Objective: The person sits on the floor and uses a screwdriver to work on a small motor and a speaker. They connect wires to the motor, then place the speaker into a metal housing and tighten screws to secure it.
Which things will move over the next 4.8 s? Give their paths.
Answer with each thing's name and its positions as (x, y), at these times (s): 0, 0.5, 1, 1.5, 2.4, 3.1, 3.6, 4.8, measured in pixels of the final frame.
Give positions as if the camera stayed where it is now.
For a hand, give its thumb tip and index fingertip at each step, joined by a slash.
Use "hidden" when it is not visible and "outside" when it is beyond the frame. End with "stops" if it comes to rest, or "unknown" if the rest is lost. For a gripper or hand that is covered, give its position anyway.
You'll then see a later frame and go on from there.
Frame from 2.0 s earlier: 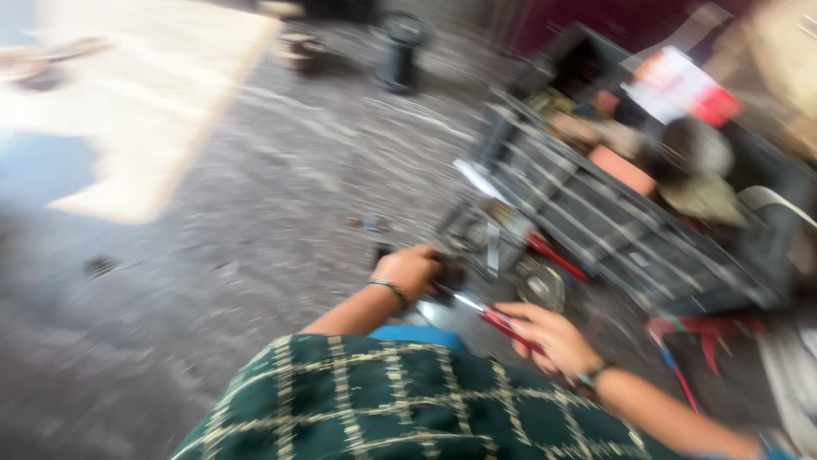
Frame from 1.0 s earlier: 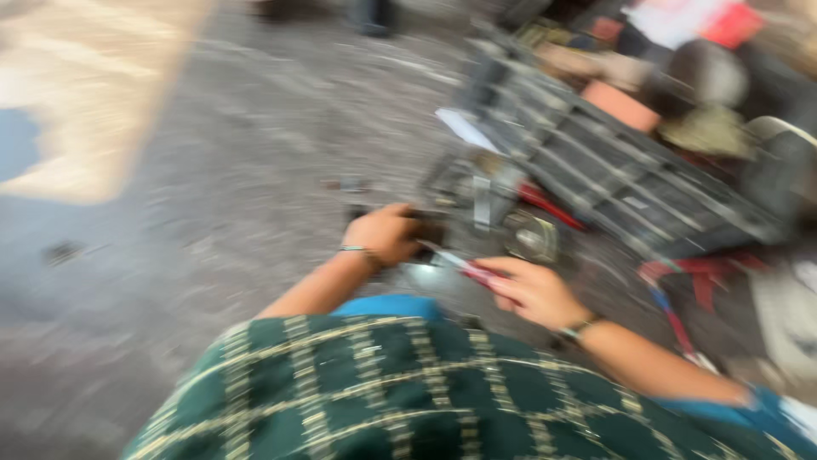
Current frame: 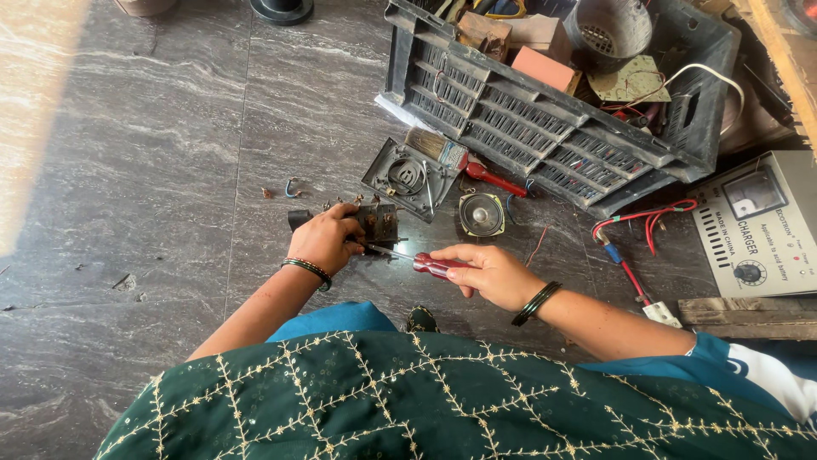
red-handled screwdriver: (423, 263) (424, 276) (428, 296) (442, 306) (454, 294) (448, 293) (446, 282) (436, 279)
small dark motor with terminals and black knob: (361, 227) (362, 238) (364, 257) (377, 266) (389, 255) (386, 250) (381, 246) (373, 243)
left hand: (365, 249)/(364, 234) (362, 261)/(361, 246) (370, 283)/(368, 266) (382, 294)/(380, 277) (394, 280)/(391, 265) (390, 273)/(386, 257) (387, 271)/(383, 255) (378, 267)/(374, 250)
right hand: (449, 275)/(431, 257) (451, 288)/(433, 269) (456, 313)/(436, 290) (470, 322)/(452, 299) (482, 310)/(460, 289) (473, 315)/(453, 290) (473, 289)/(458, 264) (469, 305)/(448, 275)

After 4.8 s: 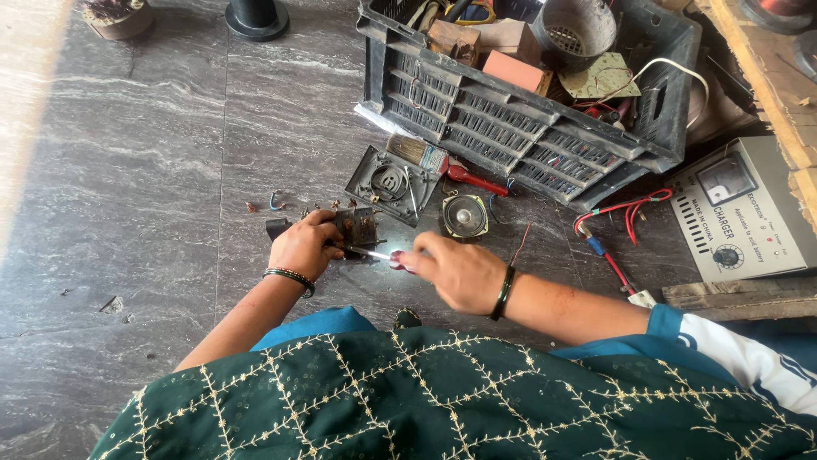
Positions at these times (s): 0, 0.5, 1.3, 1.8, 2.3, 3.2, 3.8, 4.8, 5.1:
red-handled screwdriver: (398, 259) (397, 256) (373, 308) (377, 324) (430, 274) (415, 223) (396, 234) (391, 227) (392, 228)
left hand: (345, 253)/(341, 237) (344, 250)/(341, 235) (345, 248)/(342, 230) (328, 286)/(337, 249) (332, 233)/(336, 208) (342, 217)/(346, 206) (351, 230)/(339, 212) stops
right hand: (431, 283)/(409, 254) (422, 277)/(407, 249) (407, 244)/(398, 227) (381, 337)/(358, 310) (454, 283)/(438, 281) (440, 243)/(418, 232) (419, 251)/(400, 230) (418, 244)/(399, 226) (418, 243)/(397, 225)

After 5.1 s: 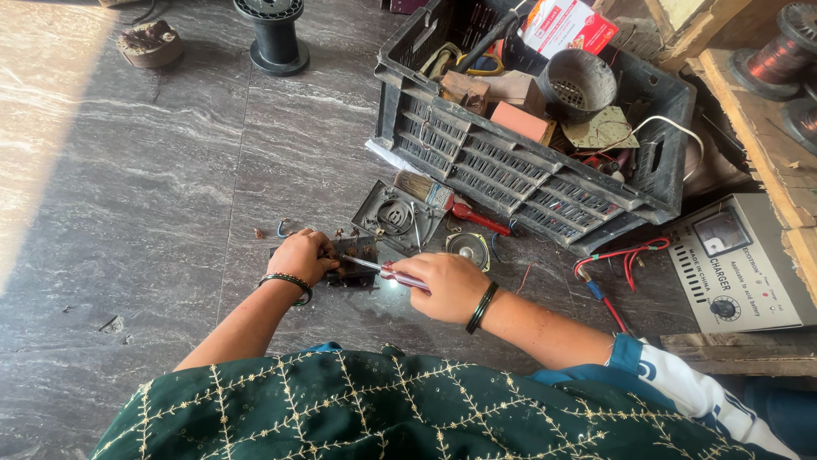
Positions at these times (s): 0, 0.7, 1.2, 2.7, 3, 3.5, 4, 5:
red-handled screwdriver: (388, 271) (388, 256) (387, 255) (405, 244) (406, 246) (403, 253) (397, 249) (404, 253)
left hand: (345, 262)/(335, 249) (346, 262)/(334, 247) (344, 262)/(333, 250) (360, 254)/(360, 238) (361, 254)/(360, 237) (361, 253)/(360, 236) (360, 254)/(359, 235) (350, 250)/(350, 231)
right hand: (413, 287)/(393, 266) (416, 270)/(408, 248) (414, 272)/(405, 251) (432, 265)/(421, 244) (433, 266)/(422, 245) (430, 269)/(425, 255) (427, 264)/(422, 249) (420, 252)/(408, 240)

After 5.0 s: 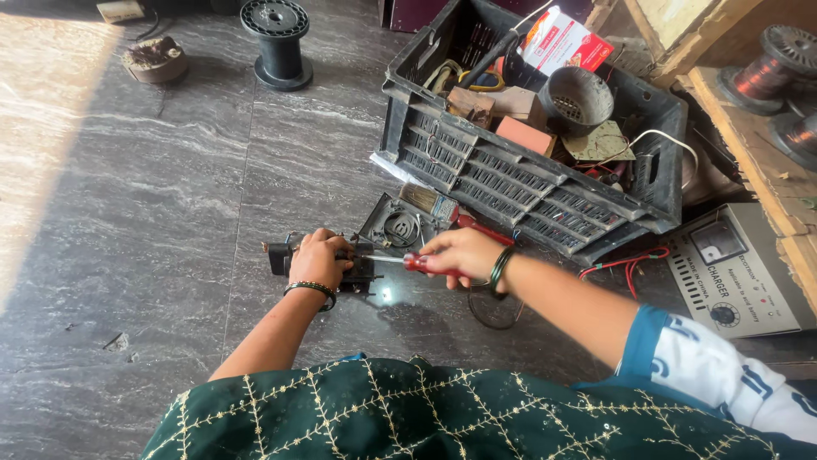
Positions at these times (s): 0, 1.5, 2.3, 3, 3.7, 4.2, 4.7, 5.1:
red-handled screwdriver: (415, 262) (407, 277) (429, 270) (423, 79) (476, 112) (502, 132) (446, 147) (461, 155)
left hand: (359, 260)/(359, 241) (360, 259)/(360, 242) (363, 265)/(362, 250) (419, 94)/(420, 119) (498, 115)/(481, 124) (505, 145)/(491, 143) (455, 154)/(439, 156) (464, 165)/(453, 164)
right hand: (430, 262)/(417, 250) (413, 288)/(411, 277) (429, 288)/(425, 269) (421, 105)/(427, 75) (489, 190)/(495, 165) (593, 172)/(589, 174) (572, 180)/(567, 170) (560, 182)/(567, 175)

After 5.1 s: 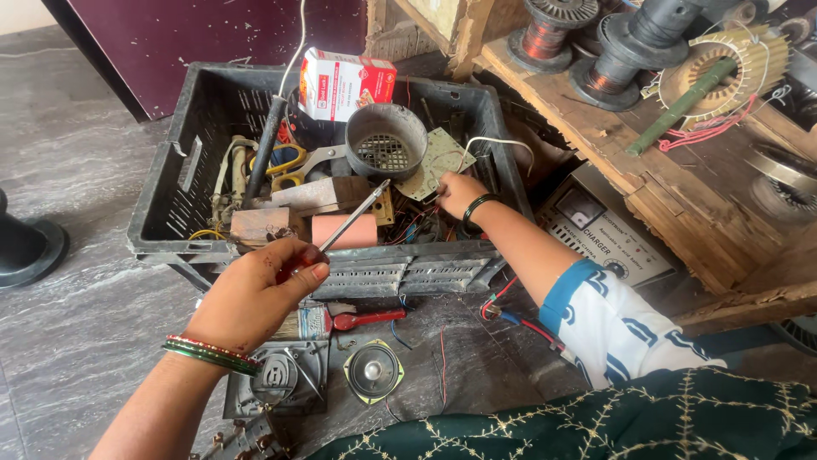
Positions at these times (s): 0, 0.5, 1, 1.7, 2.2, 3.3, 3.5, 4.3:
red-handled screwdriver: (313, 256) (314, 246) (362, 264) (341, 376) outside outside outside outside
thin red wire: (419, 217) (488, 49) (399, 253) (387, 314) outside outside (371, 420) outside
left hand: (320, 271)/(310, 265) (325, 249)/(327, 254) (350, 258)/(374, 256) (367, 396)/(358, 371) outside (294, 441)/(294, 436) (297, 449)/(295, 440) outside
right hand: (433, 194)/(435, 183) (572, 11)/(582, 8) (412, 298)/(403, 295) (399, 276)/(382, 237) (291, 408)/(265, 385) (316, 449)/(305, 437) (362, 360)/(355, 342) outside/(591, 456)

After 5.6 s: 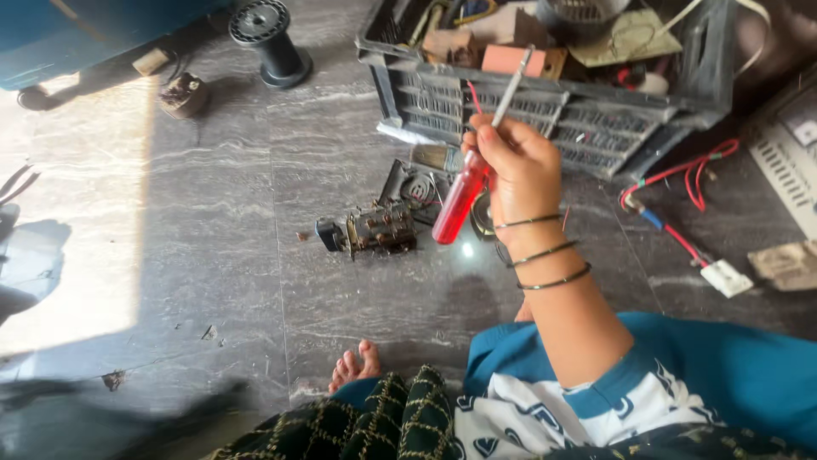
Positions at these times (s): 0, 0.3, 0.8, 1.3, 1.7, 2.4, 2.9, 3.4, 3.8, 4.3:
red-handled screwdriver: (481, 151) (472, 166) (458, 157) (555, 142) (537, 161) (507, 177) (433, 220) (528, 193) (460, 231) (427, 209)
thin red wire: (476, 102) (463, 111) (457, 179) (445, 182) (408, 152) (447, 230) (430, 194) (389, 233) (378, 234) (380, 240)
left hand: (376, 365)/(356, 337) (394, 355)/(365, 320) (402, 203)/(417, 222) (332, 215)/(331, 215) (281, 136)/(292, 140) (416, 212)/(423, 193) (412, 212)/(417, 210) (366, 236)/(366, 235) (353, 229)/(355, 227) (367, 241)/(366, 236)
right hand: (486, 132)/(478, 126) (479, 141)/(467, 137) (495, 123)/(477, 116) (579, 116)/(565, 118) (542, 135)/(529, 140) (514, 156)/(498, 155) (433, 229)/(425, 217) (546, 147)/(527, 153) (450, 239)/(447, 223) (411, 217)/(416, 216)

